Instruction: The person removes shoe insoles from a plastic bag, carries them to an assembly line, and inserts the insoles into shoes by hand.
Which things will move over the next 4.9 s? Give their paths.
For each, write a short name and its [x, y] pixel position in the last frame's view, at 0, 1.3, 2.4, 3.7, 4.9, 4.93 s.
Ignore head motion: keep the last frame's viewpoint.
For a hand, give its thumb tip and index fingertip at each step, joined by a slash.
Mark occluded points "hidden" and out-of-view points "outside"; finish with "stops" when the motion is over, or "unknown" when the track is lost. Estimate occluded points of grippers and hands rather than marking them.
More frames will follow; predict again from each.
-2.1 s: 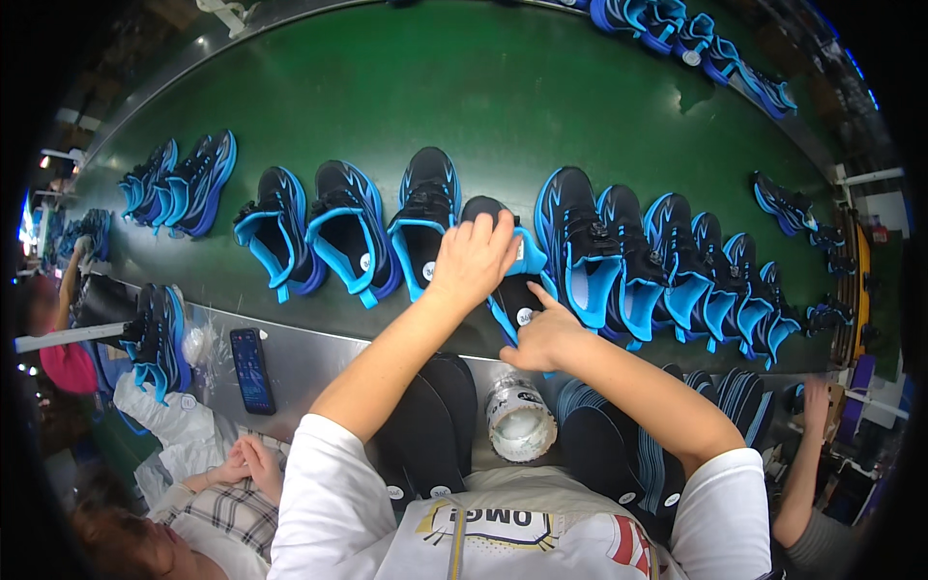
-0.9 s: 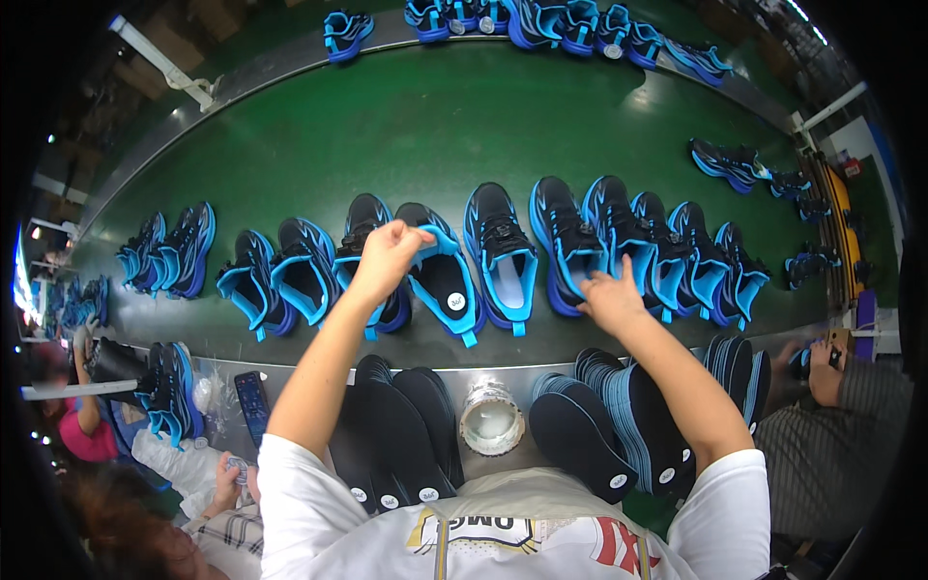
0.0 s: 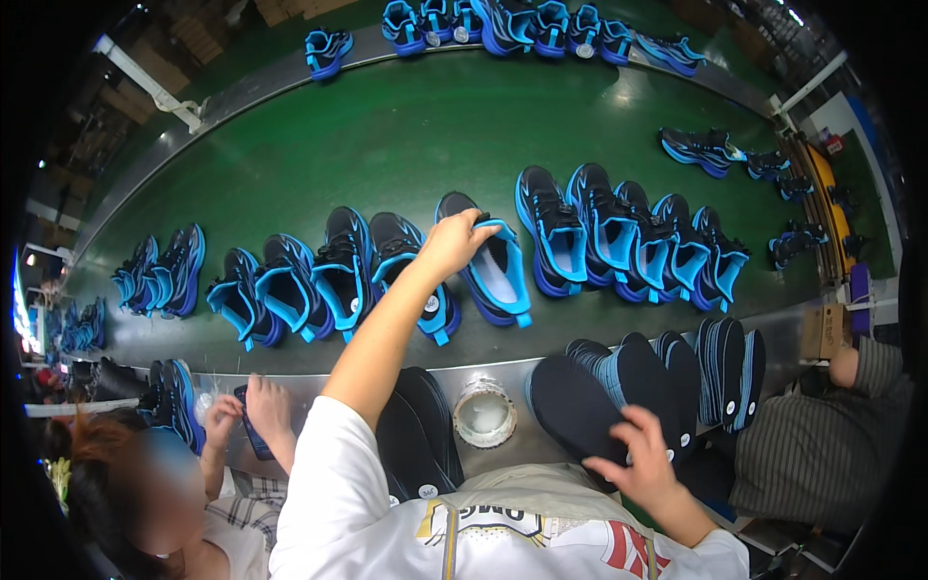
black and blue sneaker: [486, 261] [489, 265] [496, 277] [481, 265] [503, 266] [503, 266]
black insole with size sticker: [580, 413] [511, 283] [513, 294] [498, 284] [514, 293] [514, 293]
black insole with size sticker: hidden [614, 420] [614, 420] [614, 420] [680, 303] [669, 299]
left hand: [494, 231]/[473, 227] [509, 233]/[493, 256] [509, 265]/[504, 256] [478, 264]/[476, 256] [558, 218]/[545, 197] [560, 215]/[545, 197]
right hand: [592, 461]/[614, 425] [513, 288]/[514, 286] [534, 333]/[534, 312] [493, 324]/[518, 325] [697, 297]/[696, 303] [683, 292]/[684, 300]

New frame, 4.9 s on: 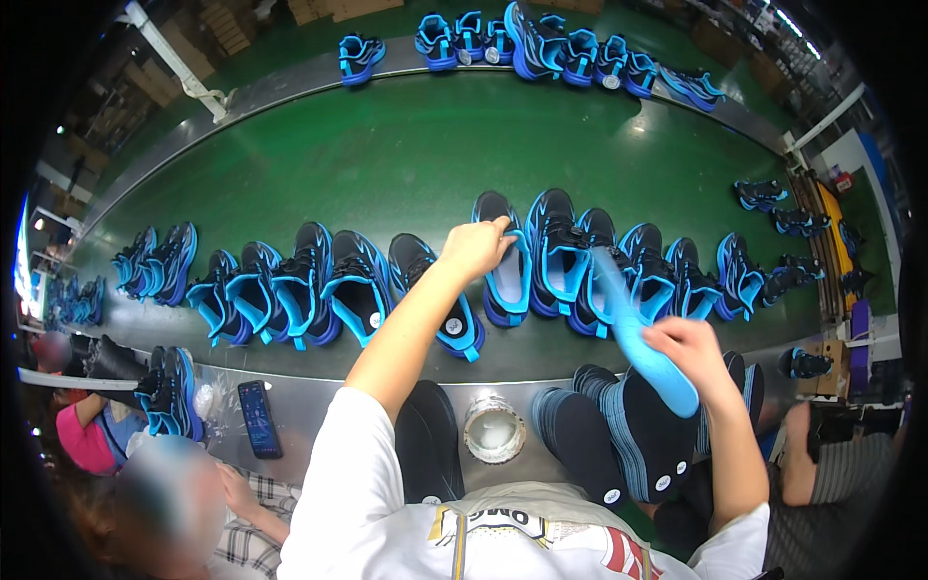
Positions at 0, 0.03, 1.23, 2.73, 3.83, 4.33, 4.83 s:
black and blue sneaker: [502, 261] [505, 261] [495, 283] [493, 290] [485, 274] [503, 282] [509, 290]
black insole with size sticker: [642, 341] [631, 336] [511, 292] [500, 299] hidden [512, 297] [536, 306]
left hand: [515, 244]/[505, 222] [517, 241]/[505, 222] [503, 251]/[483, 266] [498, 263]/[477, 274] [511, 268]/[491, 260] [499, 250]/[482, 246] [508, 308]/[505, 301]
right hand: [645, 338]/[647, 344] [629, 331]/[633, 340] [513, 302]/[516, 301] [513, 322]/[518, 317] [484, 309]/[484, 302] [506, 341]/[536, 336] [566, 376]/[553, 358]

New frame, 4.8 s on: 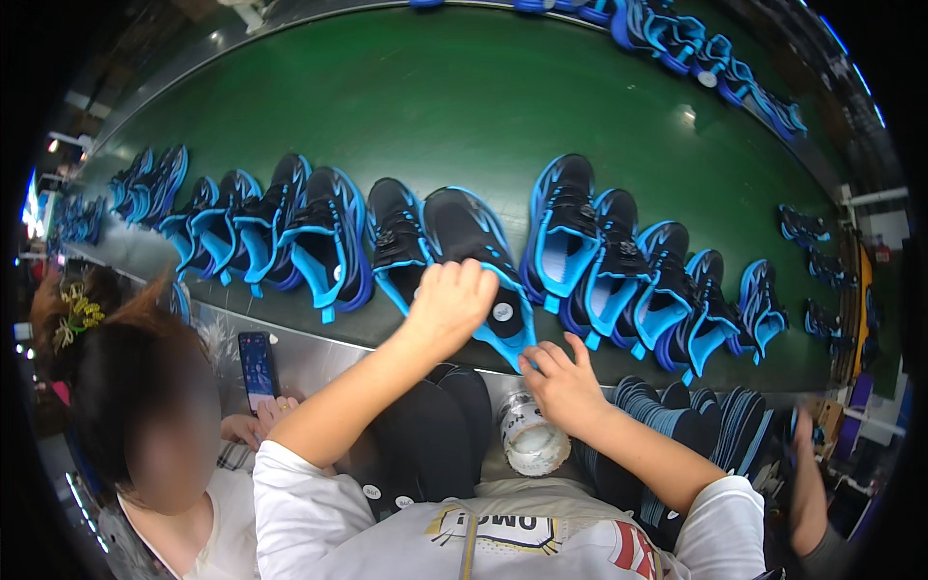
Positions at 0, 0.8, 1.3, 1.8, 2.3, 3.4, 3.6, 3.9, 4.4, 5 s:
black and blue sneaker: [561, 229] [561, 229] [561, 229] [561, 229] [561, 229] [561, 229] [561, 229] [561, 229] [611, 271] [608, 291]
black and blue sneaker: [609, 261] [609, 261] [609, 261] [609, 261] [609, 261] [609, 261] [609, 261] [609, 261] [654, 256] [654, 265]
black and blue sneaker: [660, 287] [647, 279] [714, 297] stops
black and blue sneaker: [706, 312] [700, 298] [736, 272] stops
black insole with size sticker: [583, 448] [583, 448] [583, 448] [603, 430] [622, 443] [723, 416] [735, 400] [734, 399] [735, 328] [635, 307]
open white glue jar: [534, 435] [534, 435] [554, 431] [571, 442] [599, 467] [688, 477] [644, 480] [675, 476] stops
left hand: [480, 291]/[476, 283] [522, 357]/[516, 369] [572, 444]/[575, 429] [576, 463]/[594, 442] [579, 433]/[606, 417] [631, 478]/[668, 433] [607, 478]/[624, 436] [601, 346]/[608, 295] [660, 315]/[662, 289] [623, 256]/[614, 268]
right hand: [535, 382]/[525, 358] [655, 304]/[680, 293] [744, 353]/[758, 328] [629, 506]/[649, 480] [633, 510]/[662, 481] [730, 468]/[739, 439] [737, 462]/[744, 435] [733, 447]/[738, 434] [746, 372]/[751, 371] [635, 325]/[636, 319]

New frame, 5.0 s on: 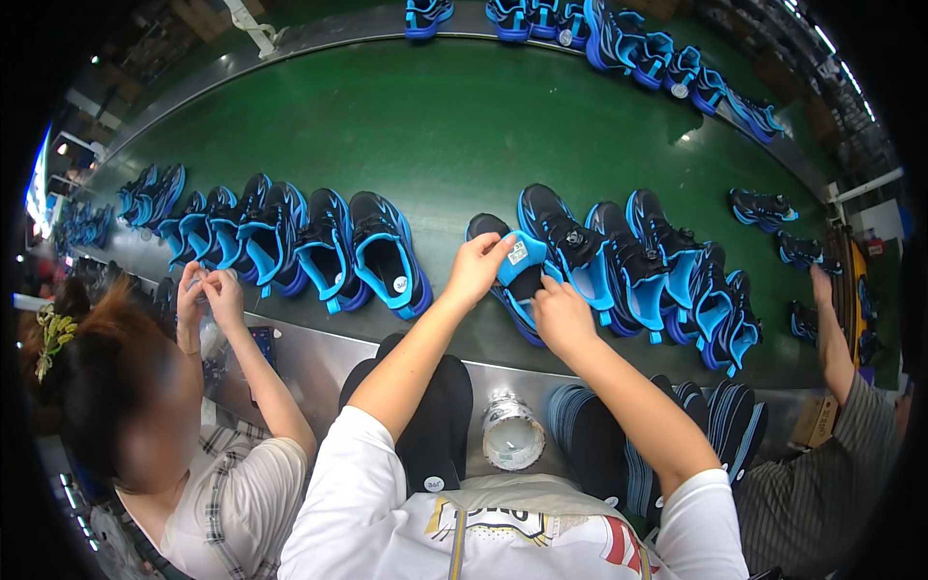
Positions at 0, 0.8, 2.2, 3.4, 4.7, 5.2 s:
black and blue sneaker: [510, 275] [508, 280] [507, 286] [477, 248] stops
black and blue sneaker: [563, 249] [563, 249] [563, 249] [565, 257] [559, 275] [560, 276]
black insole with size sticker: [526, 284] [523, 288] [502, 268] stops
black insole with size sticker: [592, 449] [592, 449] [592, 449] [721, 353] [576, 282] [571, 284]
left hand: [512, 237]/[510, 252] [518, 249]/[503, 262] [515, 283]/[518, 254] [575, 236]/[561, 215] [561, 251]/[552, 245] [562, 259]/[554, 249]
right hand: [537, 306]/[540, 302] [529, 306]/[530, 305] [558, 352]/[560, 336] [716, 369]/[714, 360] [572, 294]/[572, 290] [568, 304]/[570, 297]

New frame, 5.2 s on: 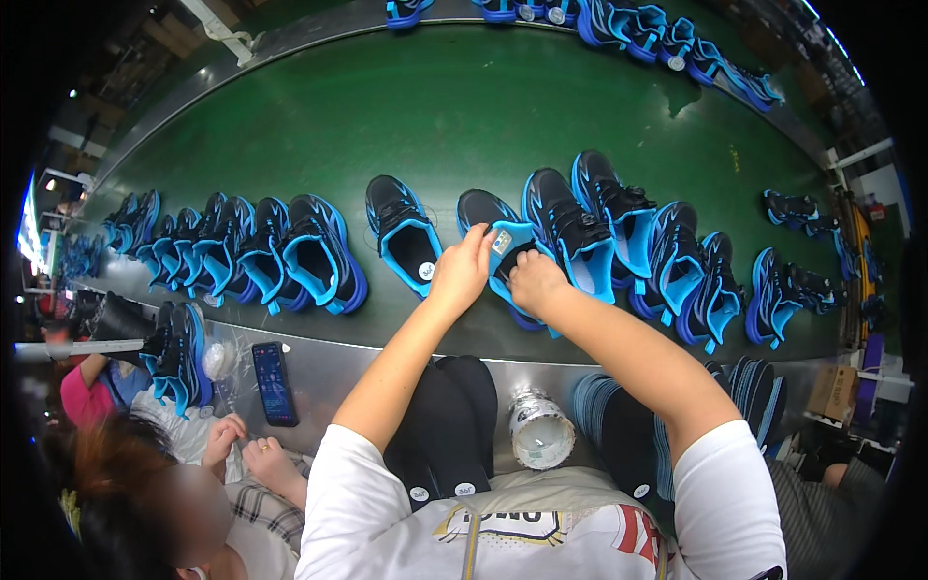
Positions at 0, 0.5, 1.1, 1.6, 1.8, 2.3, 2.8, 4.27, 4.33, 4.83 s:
black and blue sneaker: [502, 257] [506, 261] [478, 255] stops
black and blue sneaker: [567, 236] [567, 236] [567, 236] [567, 236] [567, 236] [566, 255] [568, 266] [560, 264] [567, 263] [579, 275]
black insole with size sticker: [515, 264] [512, 268] [488, 280] stops
black insole with size sticker: [624, 442] [624, 442] [648, 444] [659, 444] [706, 436] [662, 305] [603, 290] [598, 294] [604, 293] [648, 309]
left hand: [493, 238]/[487, 228] [491, 240]/[480, 218] [446, 232]/[444, 213] [444, 225]/[441, 220] [493, 224]/[488, 236] [577, 211]/[552, 221] [579, 225]/[558, 244] [578, 252]/[570, 235] [580, 264]/[573, 242] [567, 247]/[551, 247]
right hand: [516, 285]/[521, 277] [524, 303]/[530, 299] [603, 404]/[608, 367] [629, 488]/[656, 451] [670, 481]/[690, 446] [637, 325]/[642, 324] [586, 315]/[598, 297] [569, 334]/[588, 330] [567, 332]/[584, 324] [667, 296]/[672, 283]

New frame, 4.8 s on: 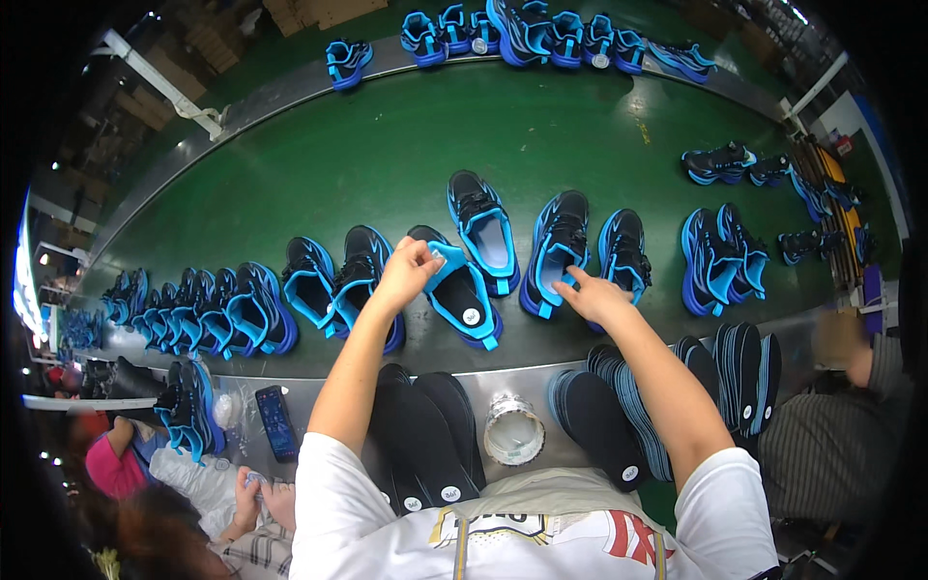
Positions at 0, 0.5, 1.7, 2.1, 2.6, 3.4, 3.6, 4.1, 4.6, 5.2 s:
black and blue sneaker: [483, 231] [483, 231] [530, 283] [528, 280] [522, 282] [530, 285] [530, 284] [529, 287] [530, 287] [508, 275]
black and blue sneaker: [555, 252] [573, 231] stops
black and blue sneaker: [624, 257] [630, 237] stops
black insole with size sticker: [599, 428] [599, 428] [542, 301] [535, 284] [534, 288] [539, 290] [541, 289] [544, 288] [564, 290] [564, 290]
left hand: [441, 264]/[426, 268] [431, 227]/[434, 228] [521, 243]/[504, 263] [524, 244]/[509, 261] [521, 247]/[504, 266] [522, 261]/[504, 271] [522, 260]/[504, 270] [526, 263]/[517, 248] [529, 289]/[526, 282] [489, 257]/[484, 253]
right hand: [562, 287]/[574, 273] [643, 277]/[640, 251] [556, 308]/[562, 304] [544, 306]/[548, 300] [553, 317]/[554, 313] [541, 311]/[546, 304] [547, 317]/[550, 307] [545, 326]/[554, 318] [575, 356]/[574, 339] [587, 357]/[585, 332]

